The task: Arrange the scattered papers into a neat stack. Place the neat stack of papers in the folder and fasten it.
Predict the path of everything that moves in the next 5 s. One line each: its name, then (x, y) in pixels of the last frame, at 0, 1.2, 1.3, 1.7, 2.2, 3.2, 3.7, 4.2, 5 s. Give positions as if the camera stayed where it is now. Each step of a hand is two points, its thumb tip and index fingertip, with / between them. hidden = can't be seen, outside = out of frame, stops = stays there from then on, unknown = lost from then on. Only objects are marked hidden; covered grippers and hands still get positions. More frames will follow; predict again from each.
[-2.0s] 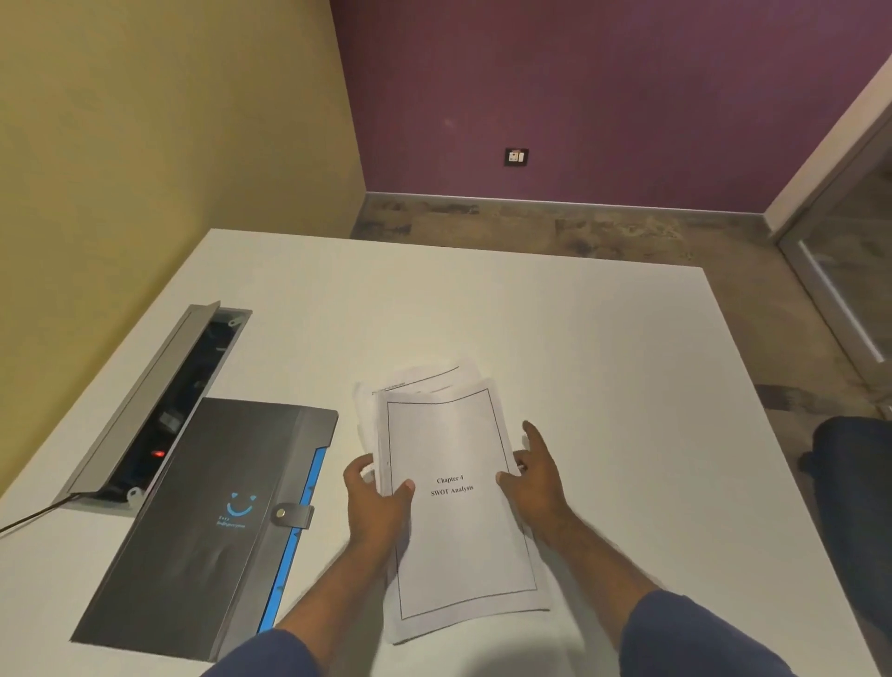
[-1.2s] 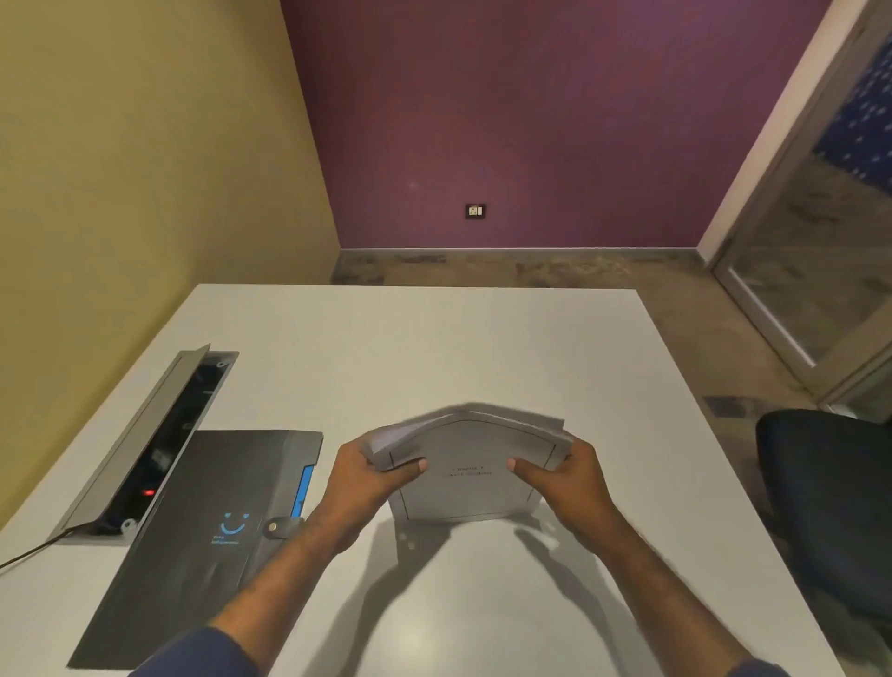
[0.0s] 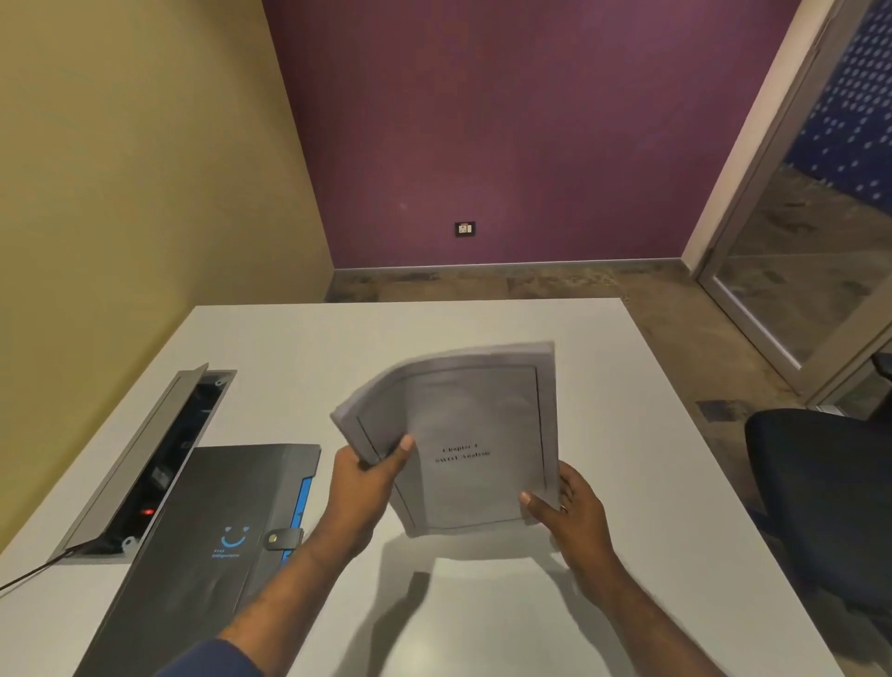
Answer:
stack of white printed papers: (463, 449) (465, 454) (459, 464) (464, 450) (468, 495) (463, 495) (470, 458) (427, 473) (406, 496)
left hand: (413, 438)/(408, 430) (341, 415)/(349, 431) (362, 426)/(369, 439) (395, 444)/(394, 447) (411, 535)/(413, 526) (387, 452)/(377, 442) (436, 492)/(448, 517) (398, 512)/(403, 510) (361, 520)/(360, 525)
right hand: (522, 497)/(538, 463) (546, 468)/(539, 444) (541, 470)/(533, 446) (538, 461)/(536, 459) (537, 554)/(529, 548) (522, 557)/(513, 533) (489, 540)/(485, 522) (463, 541)/(455, 525) (455, 528)/(446, 512)

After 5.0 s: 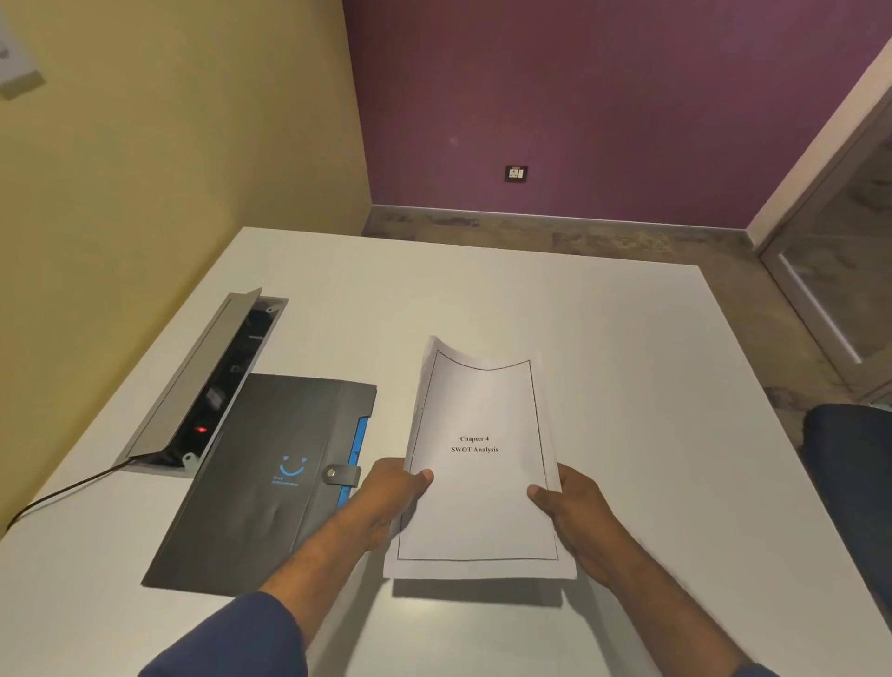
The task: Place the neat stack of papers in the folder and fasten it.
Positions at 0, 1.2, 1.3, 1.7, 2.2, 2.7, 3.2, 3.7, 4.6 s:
stack of white printed papers: (477, 452) (468, 483) (467, 483) (468, 478) (441, 407) (386, 391) (336, 395) (327, 391) (352, 443)
dark grey folder with blue pockets: (270, 477) (246, 468) (247, 468) (242, 462) (262, 441) (255, 453) (259, 466) (246, 430) (268, 426)
left hand: (428, 470)/(423, 473) (347, 503)/(339, 471) (345, 498)/(338, 467) (320, 481)/(340, 451) (301, 419)/(305, 400) (314, 424)/(324, 387) (325, 421)/(331, 385) (336, 420)/(337, 363) (352, 422)/(353, 375)
right hand: (529, 491)/(521, 474) (511, 532)/(508, 509) (510, 532)/(507, 508) (511, 528)/(508, 503) (504, 439)/(492, 419) (446, 361)/(448, 363) (353, 370)/(357, 354) (325, 431)/(333, 418) (396, 428)/(398, 411)

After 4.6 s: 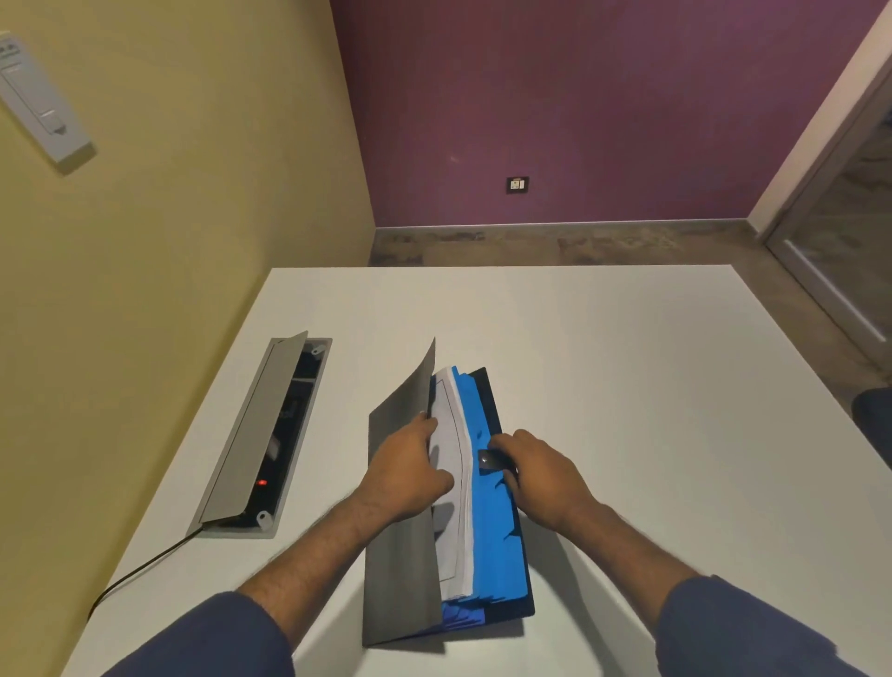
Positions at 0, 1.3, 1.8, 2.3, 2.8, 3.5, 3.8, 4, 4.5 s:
dark grey folder with blue pockets: (439, 505) (450, 513) (448, 513) (448, 513) (449, 513) (413, 500) (369, 489) (360, 496) (363, 493)
left hand: (450, 470)/(440, 419) (470, 544)/(442, 481) (469, 544)/(443, 483) (468, 544)/(443, 481) (408, 540)/(369, 519) (355, 530)/(342, 509) (299, 527)/(294, 503) (290, 531)/(282, 503) (314, 519)/(307, 507)
right hand: (491, 469)/(488, 451) (508, 513)/(501, 497) (501, 515)/(497, 493) (502, 511)/(495, 505) (528, 555)/(535, 557) (485, 559)/(483, 547) (434, 537)/(436, 520) (426, 543)/(425, 527) (446, 517)/(454, 502)

